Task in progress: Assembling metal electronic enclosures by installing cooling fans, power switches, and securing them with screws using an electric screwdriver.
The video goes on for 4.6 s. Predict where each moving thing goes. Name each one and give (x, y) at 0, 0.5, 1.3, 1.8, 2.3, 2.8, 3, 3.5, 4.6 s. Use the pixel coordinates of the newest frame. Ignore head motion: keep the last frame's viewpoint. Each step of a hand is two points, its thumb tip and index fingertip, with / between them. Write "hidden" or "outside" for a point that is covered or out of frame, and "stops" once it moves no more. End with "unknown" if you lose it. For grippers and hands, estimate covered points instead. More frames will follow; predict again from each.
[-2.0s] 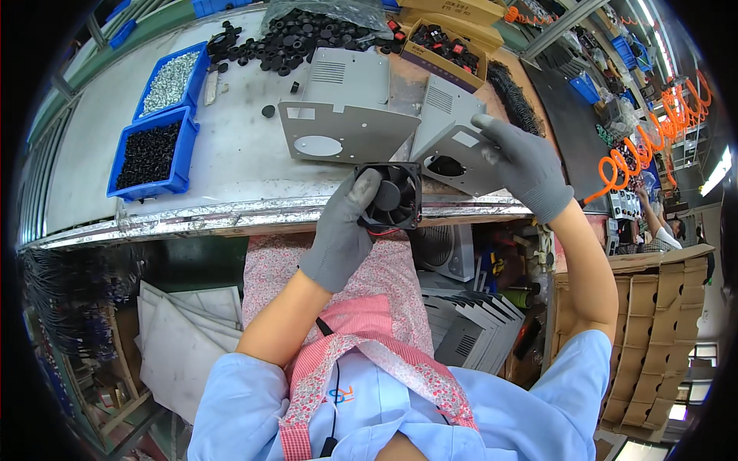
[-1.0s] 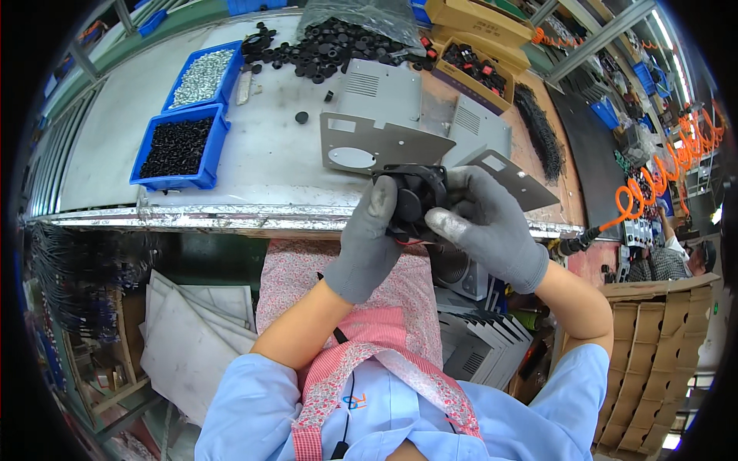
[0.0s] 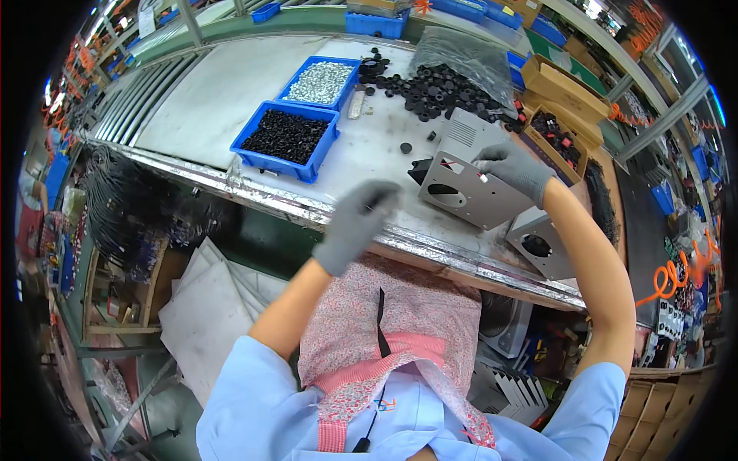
black cooling fan: (434, 180) (446, 193) stops
black wire fan grille: hidden hidden hidden hidden hidden (611, 267) (585, 297) (554, 264) (438, 215)
black wire fan grille: hidden hidden hidden hidden hidden (609, 268) (583, 300) (547, 266) (539, 257)
left hand: (393, 199)/(396, 189) (316, 135)/(313, 124) (308, 131)/(302, 123) (296, 130)/(290, 124) (286, 114)/(289, 124) (268, 104)/(278, 108) (268, 106)/(278, 110) (280, 105)/(289, 110) (288, 105)/(297, 112)
right hand: (480, 169)/(475, 168) (448, 143)/(449, 143) (553, 150)/(547, 146) (590, 253)/(611, 258) (594, 251)/(612, 254) (598, 257)/(611, 263) (567, 287)/(590, 289) (529, 257)/(561, 269) (440, 226)/(459, 218)

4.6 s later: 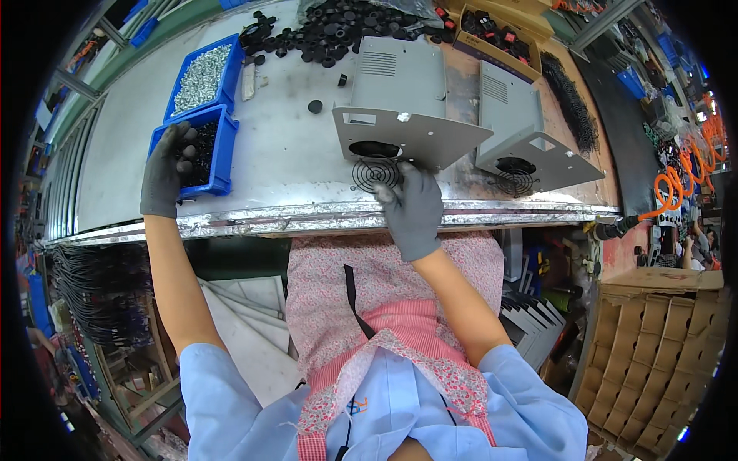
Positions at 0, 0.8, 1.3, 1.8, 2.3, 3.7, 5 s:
taped power screwdriver: (604, 230) (605, 227) (607, 233) (576, 265) (409, 260) (451, 250) (433, 240)
handful of black screws: (181, 156) (178, 150) (184, 146) (167, 160) (332, 212) hidden hidden
left hand: (174, 124)/(188, 124) (164, 133)/(179, 122) (175, 126)/(185, 119) (148, 143)/(161, 137) (319, 182)/(335, 186) (371, 167)/(354, 166) (357, 172)/(353, 168)
right hand: (383, 184)/(403, 167) (597, 200)/(604, 198) (610, 242)/(617, 229) (582, 296)/(584, 253) (415, 304)/(420, 245) (457, 283)/(461, 240) (436, 275)/(444, 229)

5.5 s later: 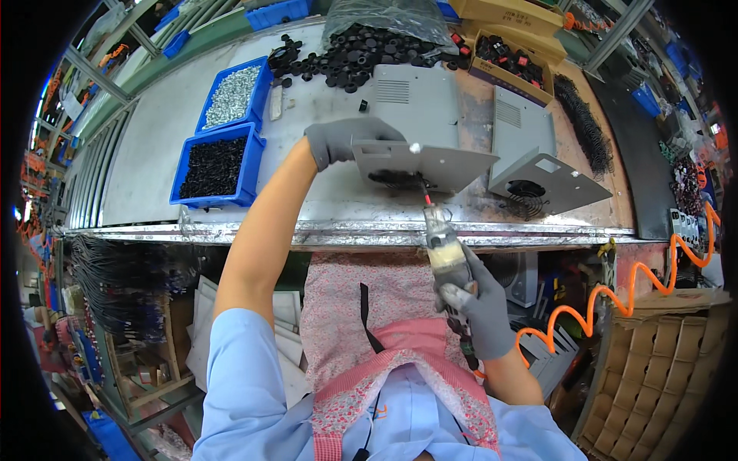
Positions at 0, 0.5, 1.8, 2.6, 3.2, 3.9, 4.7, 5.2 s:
black cooling fan: (392, 175) (419, 195) (414, 203) stops
gray metal enclosure panel: (420, 138) (410, 155) (405, 161) stops
black wire fan grille: (399, 181) hidden (420, 208) stops
taped power screwdriver: (449, 260) (484, 271) (487, 272) (417, 307) (426, 305) (421, 308) (422, 312) (437, 318)
left hand: (394, 164)/(404, 156) (424, 185)/(429, 188) (362, 146)/(380, 143) (341, 221)/(361, 231) (351, 231)/(366, 220) (345, 220)/(361, 232) (365, 229)/(372, 237) (410, 235)/(399, 189)
right hand: (448, 294)/(456, 253) (483, 301)/(499, 256) (497, 293)/(496, 249) (425, 330)/(426, 284) (437, 326)/(435, 282) (432, 330)/(428, 284) (433, 332)/(429, 287) (449, 348)/(448, 292)

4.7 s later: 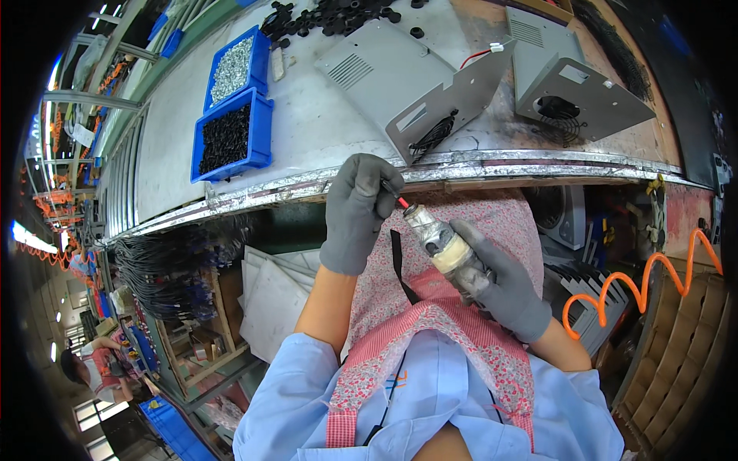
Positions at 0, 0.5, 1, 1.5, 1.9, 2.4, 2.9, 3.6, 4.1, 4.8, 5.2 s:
taped power screwdriver: (450, 254) (463, 261) (474, 248) (469, 241) (468, 239) (472, 248) (463, 250) (452, 252) (472, 235) (472, 231) (455, 244)
handful of black screws: hidden hidden hidden hidden hidden (349, 165) hidden hidden hidden (348, 152) (372, 180)
left hand: (370, 165)/(387, 175) (427, 167)/(412, 120) (432, 167)/(427, 122) (433, 162)/(421, 135) (434, 162)/(419, 143) (323, 145)/(358, 138) (380, 173)/(398, 160) (387, 171)/(400, 178) (382, 138)/(397, 150) (323, 128)/(356, 125) (361, 161)/(381, 150)
right hand: (462, 277)/(457, 225) (477, 296)/(475, 229) (485, 276)/(485, 224) (488, 245)/(472, 212) (518, 237)/(462, 216) (483, 263)/(480, 222) (469, 267)/(470, 221) (467, 274)/(462, 225) (480, 254)/(480, 211) (480, 249)/(480, 206) (468, 266)/(464, 217)

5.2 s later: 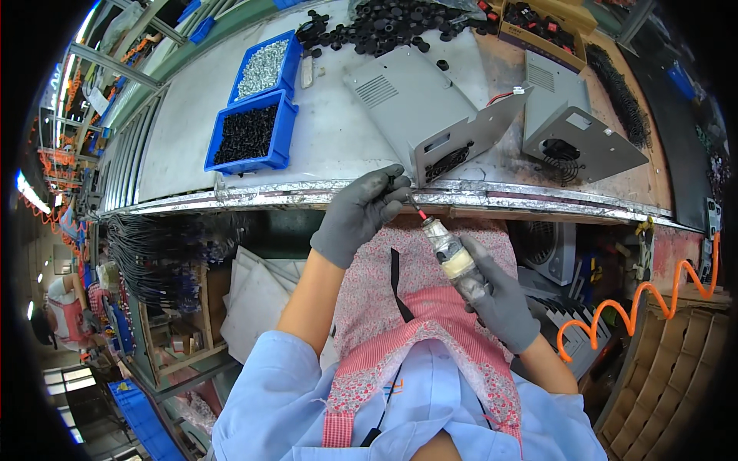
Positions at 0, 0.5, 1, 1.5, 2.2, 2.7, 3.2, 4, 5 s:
taped power screwdriver: (455, 263) (458, 257) (454, 260) (455, 265) (497, 235) (502, 223) (516, 226) stops
left hand: (377, 176)/(396, 169) (390, 179)/(402, 178) (397, 178)/(407, 193) (409, 184)/(411, 189) (435, 184)/(425, 164) (435, 183)/(429, 166) (439, 181)/(429, 164) (441, 184)/(433, 166) (434, 179)/(425, 160)
right hand: (465, 284)/(466, 239) (464, 277)/(469, 232) (460, 280)/(465, 238) (462, 286)/(465, 246) (506, 252)/(508, 216) (515, 224)/(507, 197) (528, 234)/(522, 200) (526, 233)/(521, 199) (543, 216)/(520, 201)

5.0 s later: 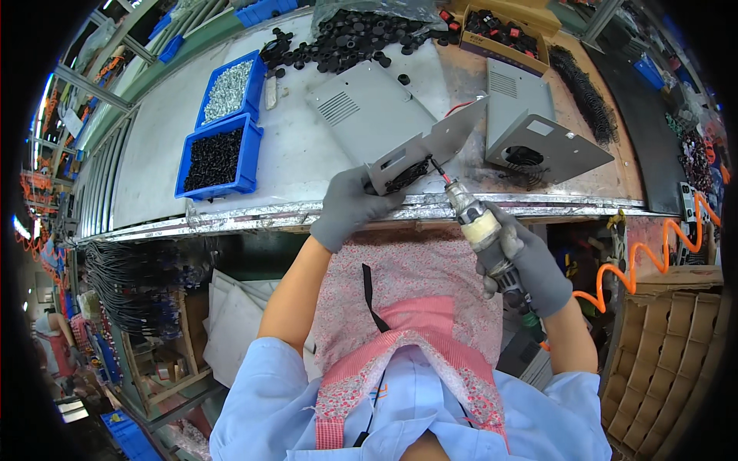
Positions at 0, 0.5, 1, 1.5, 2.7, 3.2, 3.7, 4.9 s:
black cooling fan: (406, 174) (343, 156) stops
gray metal enclosure panel: (395, 128) (354, 116) stops
gray metal enclosure panel: (534, 127) (534, 127) (534, 127) (534, 127) (534, 127) (534, 127) (534, 127) (527, 140)
black cooling fan: (524, 156) (524, 156) (524, 156) (524, 156) (524, 156) (524, 156) (524, 156) (531, 181)
black wire fan grille: (408, 176) (343, 159) stops
taped power screwdriver: (483, 235) (466, 267) (479, 277) (473, 271) (542, 245) (545, 244) (543, 240) (560, 267)
handful of black screws: hidden (356, 208) (412, 215) (425, 210) hidden hidden hidden hidden
left hand: (398, 195)/(389, 177) (338, 185)/(363, 179) (411, 190)/(428, 193) (419, 174)/(439, 185) (481, 177)/(473, 173) (504, 179)/(500, 168) (484, 128)/(483, 129) (541, 170)/(538, 175)
right hand: (508, 225)/(485, 210) (478, 281)/(471, 245) (488, 300)/(489, 253) (482, 287)/(483, 243) (549, 254)/(551, 232) (550, 254)/(553, 232) (547, 252)/(554, 225) (566, 279)/(568, 257)

